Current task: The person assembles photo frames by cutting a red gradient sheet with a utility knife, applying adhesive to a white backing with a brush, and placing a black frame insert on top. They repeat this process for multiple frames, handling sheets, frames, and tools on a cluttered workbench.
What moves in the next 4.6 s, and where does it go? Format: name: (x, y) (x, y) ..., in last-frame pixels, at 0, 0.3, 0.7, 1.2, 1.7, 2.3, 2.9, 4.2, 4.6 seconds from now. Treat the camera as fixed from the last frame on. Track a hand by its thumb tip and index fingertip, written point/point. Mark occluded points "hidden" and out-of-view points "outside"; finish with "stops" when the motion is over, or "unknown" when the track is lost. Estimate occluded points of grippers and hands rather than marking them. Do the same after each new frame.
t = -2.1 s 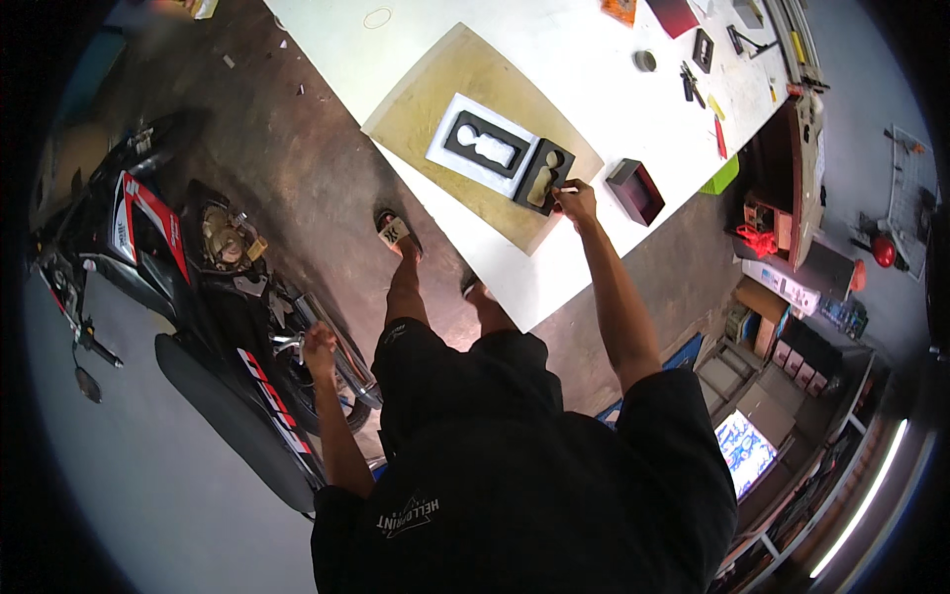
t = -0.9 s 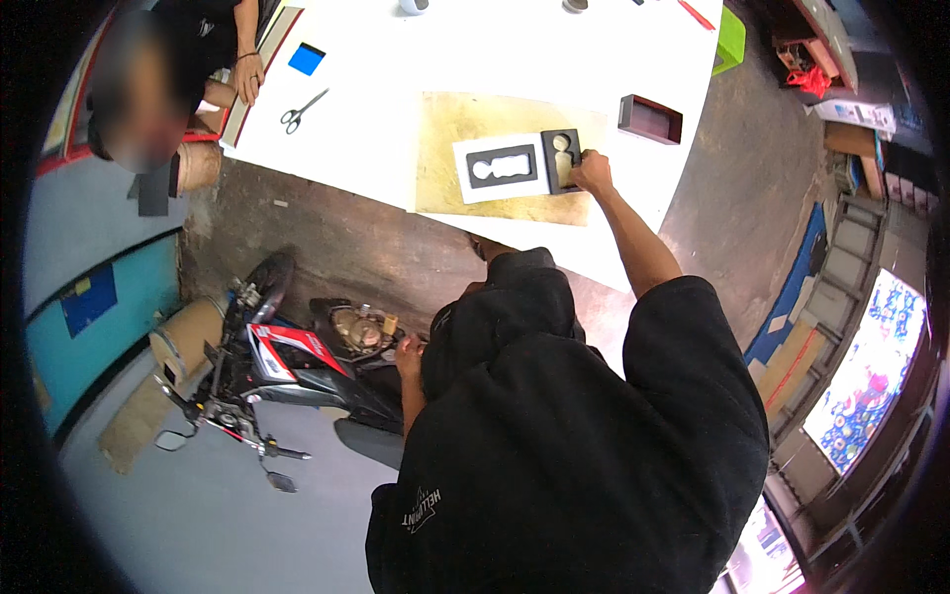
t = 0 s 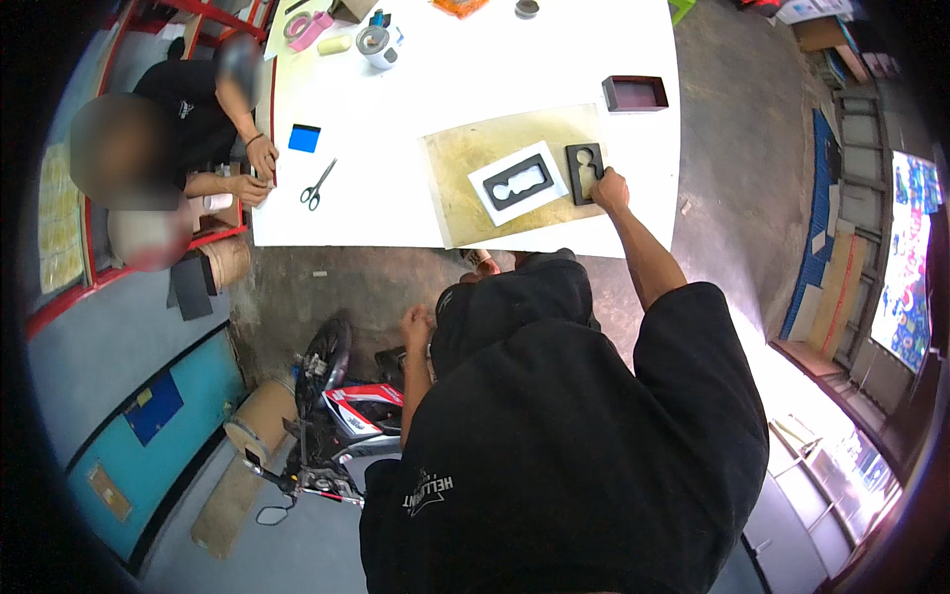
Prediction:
black foam frame insert: (585, 172) (611, 249) (648, 351) (703, 318) (756, 279) (735, 108) (612, 21) stops
red-black gradient sheet with white back: outside outside outside outside outside outside outside outside (741, 1)
left hand: (424, 304)/(424, 305) (441, 305)/(440, 309) (460, 273)/(458, 277) (594, 279)/(580, 277) (701, 214)/(699, 208) (693, 153)/(682, 152) (666, 112)/(660, 120) (519, 162)/(520, 182) (547, 155)/(542, 166)
right hand: (600, 185)/(605, 180) (616, 263)/(624, 259) (646, 365)/(643, 371) (706, 328)/(701, 328) (759, 285)/(756, 285) (748, 116)/(744, 118) (611, 1)/outside outside outside

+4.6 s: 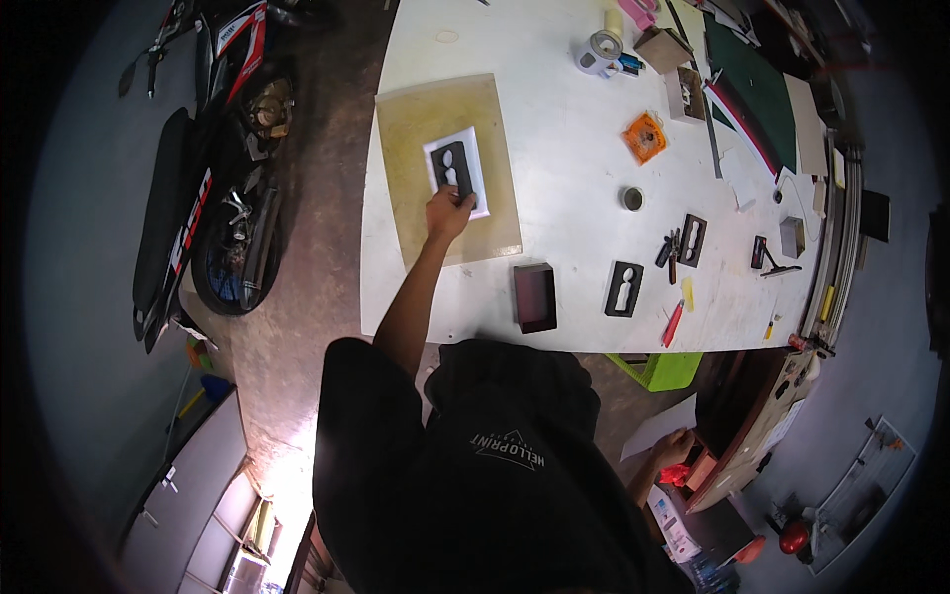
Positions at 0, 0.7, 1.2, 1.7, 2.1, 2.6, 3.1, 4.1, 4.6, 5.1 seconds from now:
black frame insert glued to gradient paper backing: (454, 172) (436, 213) (397, 277) (360, 297) (316, 302) (317, 334) (370, 252) (576, 175) (577, 185) (577, 185)
red-black gradient sheet with white back: (661, 426) (676, 331) (648, 216) (600, 280) (524, 343) (487, 349) (564, 351) (699, 320) (671, 292) (543, 297)
left hand: (468, 196)/(457, 193) (391, 282)/(425, 233) (374, 343)/(387, 299) (354, 349)/(360, 317) (318, 356)/(323, 319) (320, 379)/(324, 345) (368, 294)/(372, 275) (593, 208)/(574, 197) (589, 222)/(579, 225) (521, 308)/(519, 293)
right hand: (687, 425)/(690, 426) (702, 356)/(704, 355) (666, 270)/(668, 260) (687, 376)/(693, 369) (530, 425)/(533, 436) (501, 386)/(506, 391) (566, 398)/(569, 398) (682, 363)/(685, 362) (656, 338)/(659, 340) (578, 367)/(584, 360)

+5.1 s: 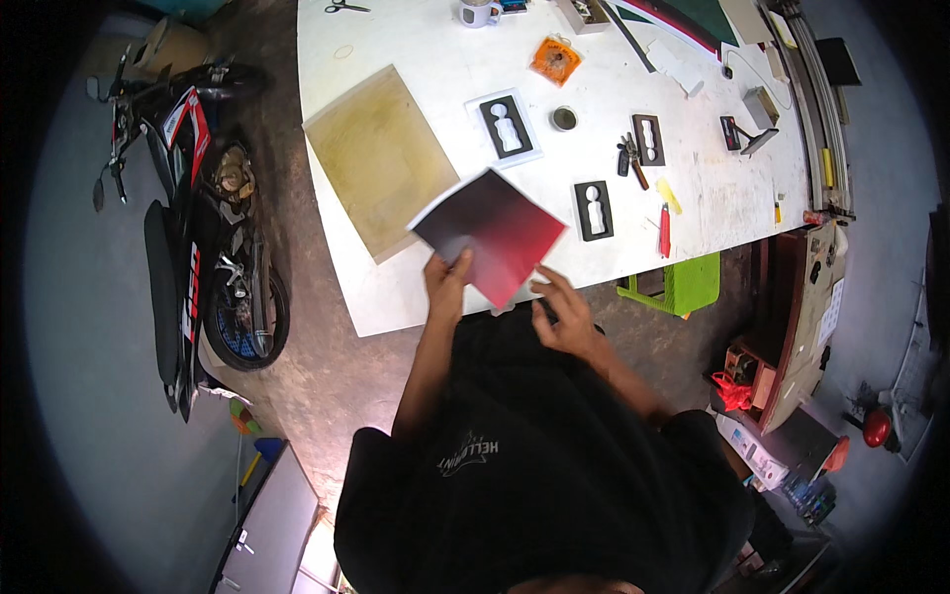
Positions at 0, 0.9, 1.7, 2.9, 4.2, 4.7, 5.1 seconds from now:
black frame insert glued to gradient paper backing: (505, 128) (538, 138) (572, 160) (540, 181) (525, 281) (500, 281) (522, 155)
red-black gradient sheet with white back: (488, 235) (418, 237) (515, 225) (402, 292) (409, 313) (399, 317) (408, 319)
left hand: (469, 252)/(464, 239) (412, 326)/(406, 310) (437, 256)/(432, 248) (410, 314)/(418, 294) (414, 329)/(407, 325) (412, 332)/(402, 328) (417, 338)/(407, 334)
right hand: (542, 292)/(543, 281) (565, 144)/(542, 137) (595, 160)/(573, 153) (548, 199)/(555, 178) (567, 291)/(544, 264) (503, 298)/(531, 259) (517, 179)/(543, 153)

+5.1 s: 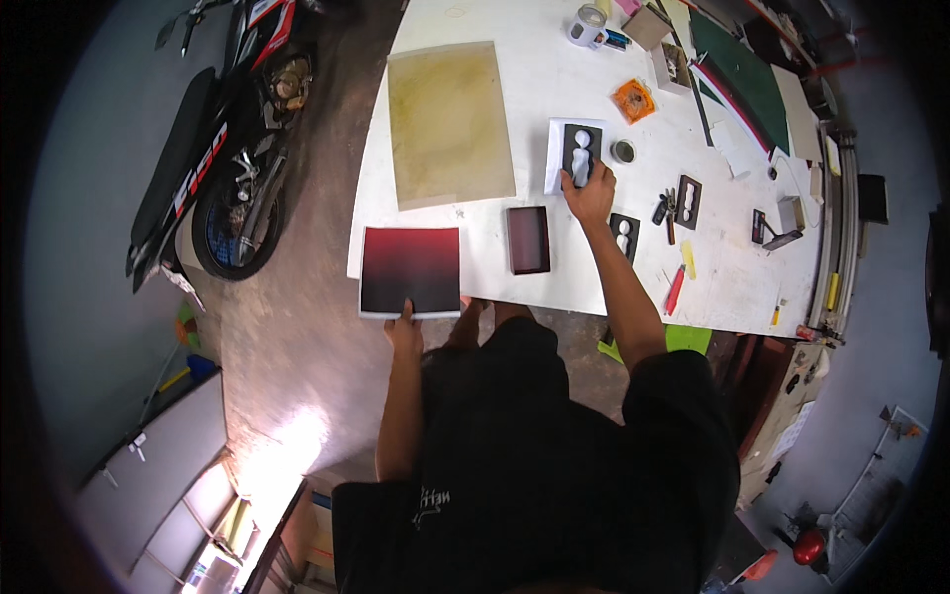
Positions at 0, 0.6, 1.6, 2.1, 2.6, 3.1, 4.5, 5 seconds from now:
black foam frame insert: (623, 238) (623, 238) (623, 238) (623, 238) (623, 238) (623, 238) (453, 119) (412, 108)
red-black gradient sheet with white back: (411, 272) (427, 250) (449, 167) (461, 109) (442, 122) stops
left hand: (409, 299)/(399, 293) (418, 286)/(409, 277) (357, 231)/(359, 226) (296, 352)/(292, 347) (230, 217)/(227, 219) (297, 184)/(299, 183) (345, 139)/(347, 135) (280, 151)/(280, 149)
right hand: (565, 177)/(596, 163) (563, 166)/(590, 157) (475, 212)/(479, 219) (431, 148)/(434, 139) (405, 176)/(420, 164) (428, 222)/(428, 236) (473, 147)/(439, 113) (430, 134)/(405, 105)

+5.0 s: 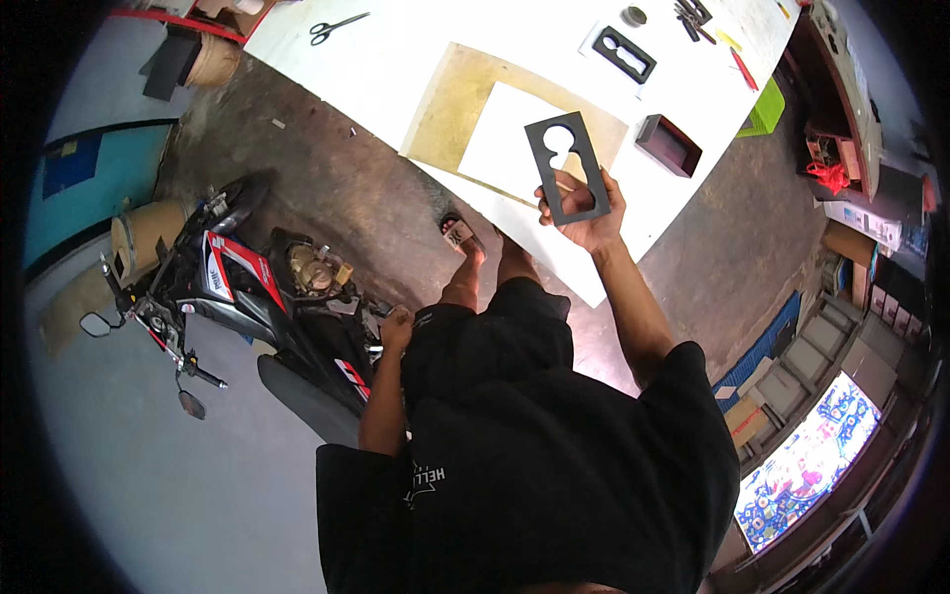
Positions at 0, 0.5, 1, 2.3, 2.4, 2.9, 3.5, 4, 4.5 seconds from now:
black foam frame insert: (567, 168) (500, 167) (498, 166) (504, 171) stops
red utility knife: (744, 68) (744, 68) (744, 68) (744, 68) (744, 68) (744, 68) (731, 96) (711, 136) (568, 170)
left hand: (412, 315)/(407, 313) (404, 307)/(400, 305) (400, 318)/(397, 317) (425, 275)/(417, 270) (452, 242)/(443, 234) (512, 133)/(510, 123) (475, 133)/(498, 125) (472, 121)/(498, 116) (480, 125)/(494, 114)
right hand: (608, 170)/(544, 171) (514, 192)/(524, 151) (512, 192)/(520, 150) (554, 224)/(581, 184) (573, 239)/(599, 208) (722, 128)/(733, 126) (732, 86)/(740, 81) (691, 146)/(692, 141) (568, 189)/(568, 180)

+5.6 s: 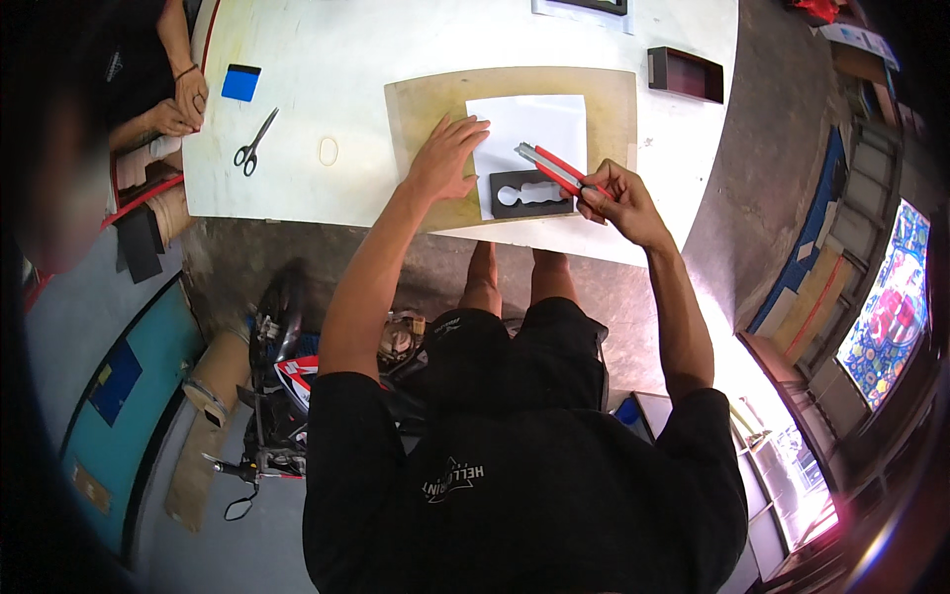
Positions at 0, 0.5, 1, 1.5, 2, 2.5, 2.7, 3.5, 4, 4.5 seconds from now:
red-black gradient sheet with white back: (527, 148) (527, 148) (527, 148) (527, 148) (527, 148) (527, 148) (528, 144) (516, 58) (475, 34) (475, 34)
red utility knife: (560, 171) (534, 166) (522, 166) (497, 168) (582, 161) (656, 156) (664, 166) stops
white-backed paper strip: hidden hidden hidden hidden hidden (531, 213) (531, 213) (530, 185) (533, 190) (520, 199)
left hand: (473, 173)/(487, 133) (473, 172)/(487, 132) (474, 171)/(486, 132) (474, 173)/(485, 132) (472, 174)/(486, 134) (490, 160)/(488, 128) (516, 150)/(502, 113) (500, 69)/(470, 56) (463, 160)/(427, 140) (483, 386)/(462, 397)
right hand: (583, 189)/(588, 191) (556, 180)/(554, 178) (538, 186)/(542, 176) (522, 173)/(513, 164) (607, 167)/(600, 158) (669, 172)/(670, 159) (621, 188)/(619, 169) (589, 208)/(575, 184) (574, 206)/(573, 176) (550, 202)/(542, 150)

